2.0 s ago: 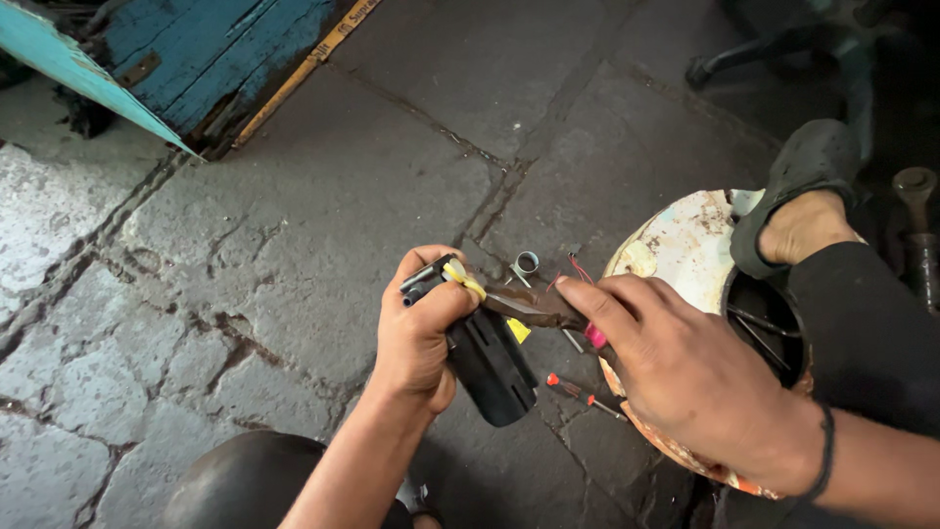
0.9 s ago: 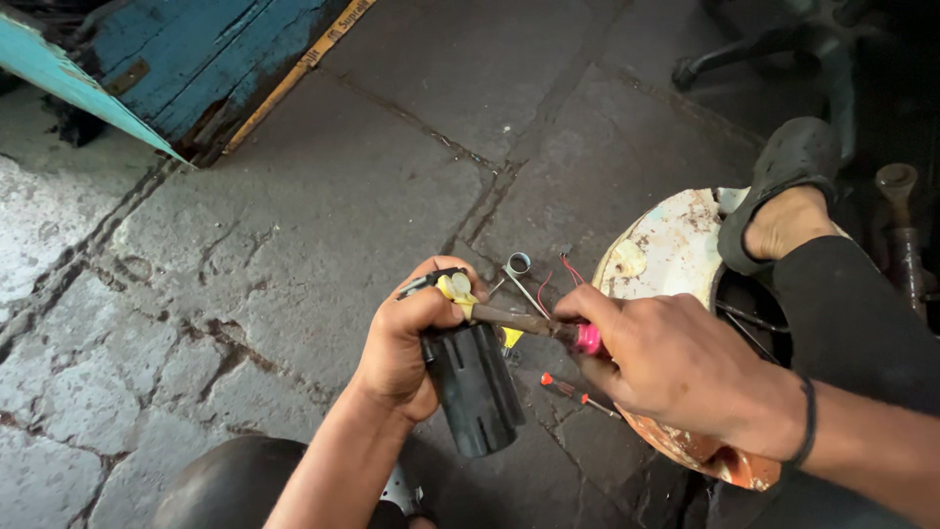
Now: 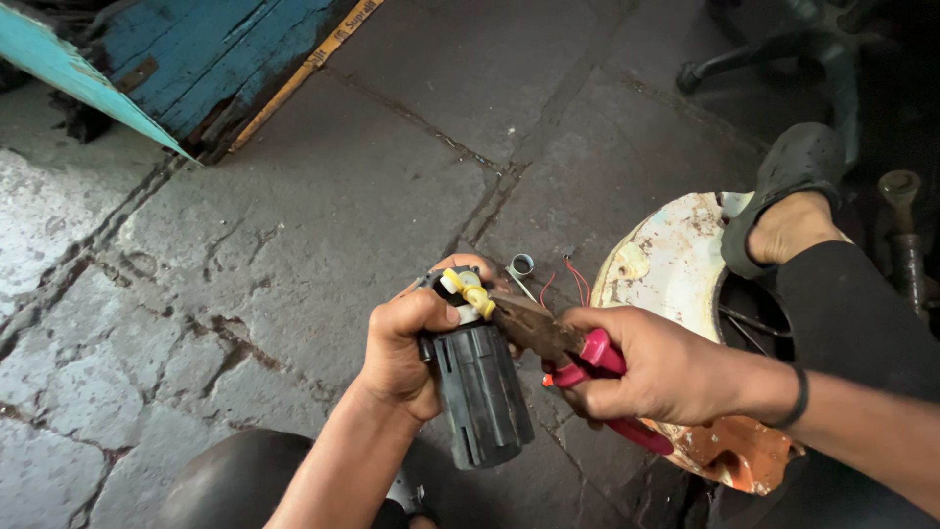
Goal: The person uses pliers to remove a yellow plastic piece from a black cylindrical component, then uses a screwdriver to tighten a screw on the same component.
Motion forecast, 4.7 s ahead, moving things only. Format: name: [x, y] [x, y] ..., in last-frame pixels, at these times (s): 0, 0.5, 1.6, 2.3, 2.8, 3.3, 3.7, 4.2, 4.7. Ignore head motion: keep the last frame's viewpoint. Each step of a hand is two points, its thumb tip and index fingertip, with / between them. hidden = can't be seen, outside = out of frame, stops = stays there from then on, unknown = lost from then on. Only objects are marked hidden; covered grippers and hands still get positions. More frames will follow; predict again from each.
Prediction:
black cylindrical plastic component: [474, 378] [478, 380] [485, 369] [522, 397] [534, 340] [567, 327] [568, 326] [566, 329] [544, 341]
pink-handled pliers: [579, 360] [586, 365] [606, 335] [617, 325] [601, 350] [633, 339] [633, 337] [637, 335] [624, 350]
yellow plastic valve piece: [468, 291] [477, 293] [478, 304] [523, 322] [540, 285] [572, 271] [574, 271] [565, 272] [535, 283]
left hand: [447, 315]/[485, 275] [445, 319]/[487, 275] [466, 324]/[487, 268] [507, 334]/[539, 295] [455, 272]/[502, 262] [502, 279]/[510, 278] [526, 298]/[522, 297] [513, 308]/[509, 301] [508, 284]/[539, 293]
right hand: [585, 404]/[564, 380] [585, 407]/[556, 387] [602, 366]/[582, 315] [580, 334]/[571, 322] [553, 367]/[539, 311] [594, 339]/[566, 311] [595, 340]/[573, 302] [592, 355]/[583, 306] [572, 355]/[582, 331]

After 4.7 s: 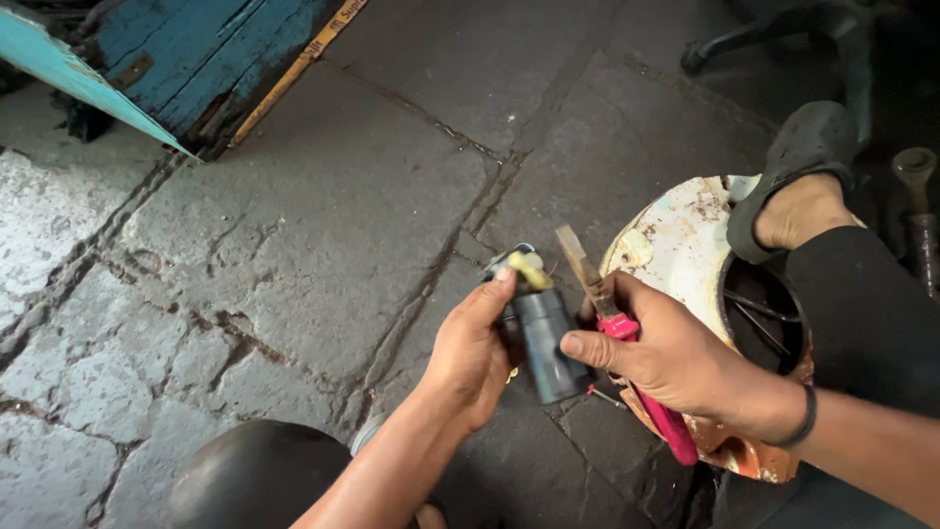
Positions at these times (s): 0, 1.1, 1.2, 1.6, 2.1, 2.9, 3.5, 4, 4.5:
black cylindrical plastic component: [540, 329] [511, 345] [513, 345] [518, 350] [514, 345] [490, 338] [489, 341] [490, 348] [496, 342]
pink-handled pliers: [621, 336] [624, 303] [621, 303] [615, 306] [612, 323] [608, 362] [559, 429] [565, 438] [565, 438]
yellow plastic valve piece: [530, 270] [515, 286] [524, 288] [532, 292] [524, 288] [489, 281] [491, 272] [490, 274] [495, 261]
left hand: [503, 272]/[535, 280] [474, 260]/[513, 285] [488, 259]/[500, 289] [497, 265]/[504, 299] [491, 265]/[491, 298] [477, 281]/[489, 281] [483, 258]/[497, 290] [463, 254]/[505, 269] [459, 246]/[505, 275]
right hand: [567, 342]/[579, 318] [586, 342]/[578, 321] [582, 333]/[582, 330] [580, 333]/[580, 328] [584, 341]/[578, 355] [595, 380]/[599, 369] [553, 439]/[556, 413] [474, 312]/[469, 249] [504, 253]/[496, 241]

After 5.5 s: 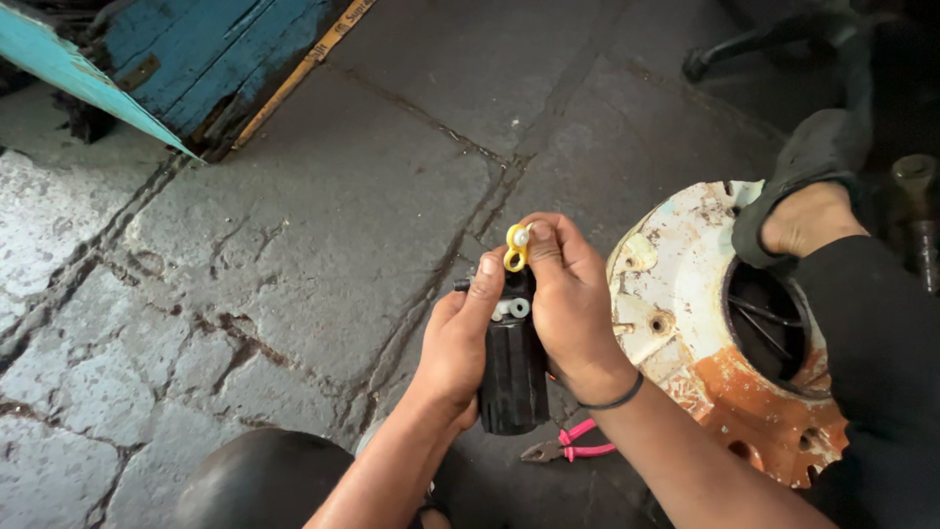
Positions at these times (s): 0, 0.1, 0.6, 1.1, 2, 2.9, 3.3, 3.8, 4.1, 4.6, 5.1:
black cylindrical plastic component: [511, 356] [509, 353] [503, 346] [482, 293] [428, 320] [438, 317] [443, 312] stops
yellow plastic valve piece: [517, 247] [516, 245] [554, 255] [500, 264] [489, 324] [518, 367] [516, 359] [528, 369] stops
left hand: [487, 259]/[532, 287] [483, 257]/[528, 276] [467, 254]/[517, 282] [523, 282]/[481, 278] [378, 230]/[424, 267] [396, 228]/[435, 263] [403, 229]/[436, 261] [405, 230]/[440, 261] stops
right hand: [538, 226]/[516, 237] [540, 224]/[517, 230] [565, 221]/[545, 242] [509, 281]/[487, 277] [493, 308]/[484, 301] [512, 353]/[508, 347] [513, 343]/[505, 344] [524, 354]/[524, 351] [526, 354]/[527, 349] [535, 351]/[540, 350] [530, 360]/[534, 351]

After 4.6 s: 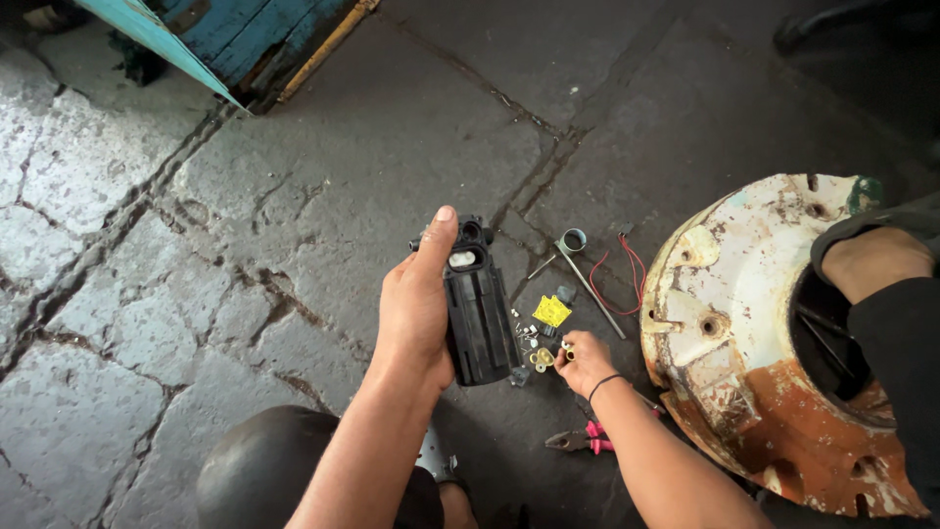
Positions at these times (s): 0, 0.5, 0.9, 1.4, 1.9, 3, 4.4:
black cylindrical plastic component: [477, 306] [479, 304] [478, 303] [478, 304] [479, 306] [476, 298] [508, 249]
left hand: [443, 213]/[476, 249] [446, 215]/[478, 248] [447, 214]/[478, 247] [447, 214]/[478, 246] [449, 216]/[478, 249] [442, 204]/[486, 242] [527, 288]/[498, 214]
right hand: [566, 335]/[571, 335] [560, 344]/[565, 335] [573, 345]/[573, 342] [578, 346]/[577, 340] [557, 338]/[557, 321] [568, 341]/[565, 343] [581, 210]/[505, 201]

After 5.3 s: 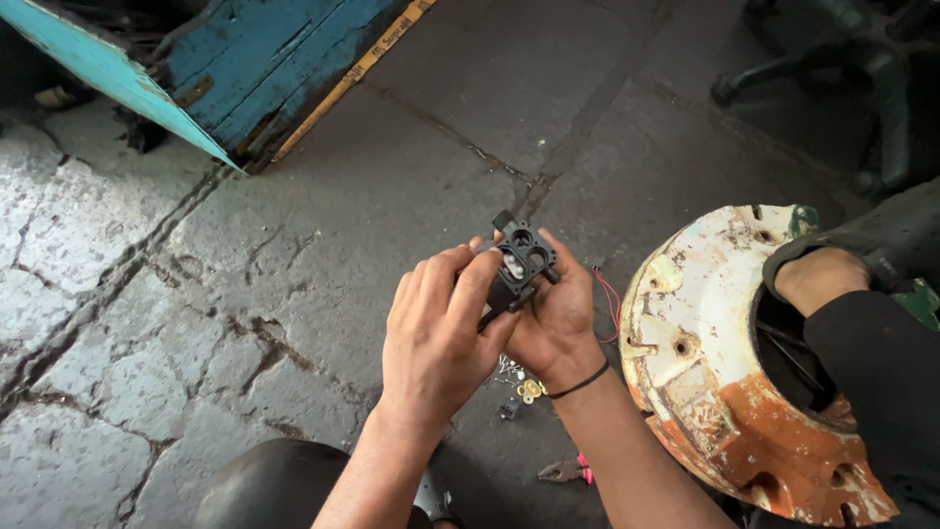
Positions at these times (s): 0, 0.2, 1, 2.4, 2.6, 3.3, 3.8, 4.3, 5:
black cylindrical plastic component: [513, 269] [511, 268] [510, 264] [509, 264] [509, 262] [457, 283] [454, 290] stops
left hand: [512, 314]/[493, 250] [507, 316]/[494, 257] [501, 310]/[487, 251] [498, 303]/[478, 246] [503, 311]/[484, 254] [430, 280]/[441, 238] [412, 298]/[437, 231] [404, 286]/[432, 244] [404, 283]/[426, 241]
right hand: [543, 233]/[499, 237] [545, 233]/[491, 235] [548, 225]/[506, 231] [542, 257]/[525, 242] [545, 256]/[523, 224] [502, 271]/[506, 246] [488, 291]/[500, 270] [480, 292]/[477, 277] [482, 283]/[486, 274]

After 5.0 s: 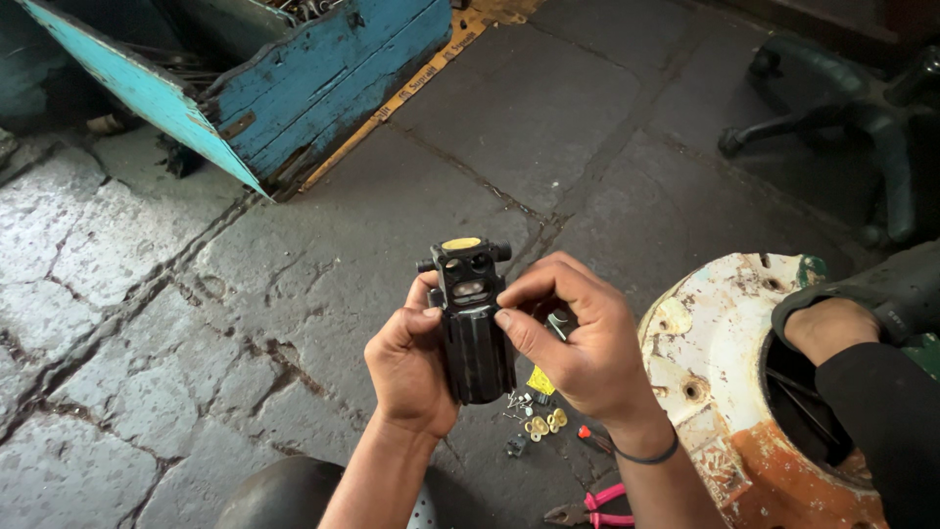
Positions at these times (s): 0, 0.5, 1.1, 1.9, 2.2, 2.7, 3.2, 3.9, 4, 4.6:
black cylindrical plastic component: [473, 320] [472, 320] [472, 320] [447, 302] [442, 311] [435, 312] [431, 317] [450, 315] [452, 319] [450, 310]
red and black screwdriver: [599, 441] [599, 441] [599, 441] [599, 441] [599, 441] [599, 441] [564, 448] [646, 225] [665, 272] [523, 346]
left hand: [429, 313]/[450, 274] [428, 311]/[453, 274] [430, 313]/[449, 273] [431, 278]/[432, 272] [436, 282]/[426, 278] [413, 274]/[430, 276] [383, 265]/[436, 263] [394, 253]/[431, 266] [399, 256]/[439, 268] [366, 248]/[420, 264]
right hand: [505, 316]/[509, 308] [502, 315]/[506, 308] [502, 315]/[505, 306] [535, 292]/[533, 288] [579, 369]/[579, 378] [586, 446]/[613, 423] [569, 441]/[571, 413] [665, 233]/[665, 227] [674, 275]/[643, 271] [547, 360]/[537, 359]

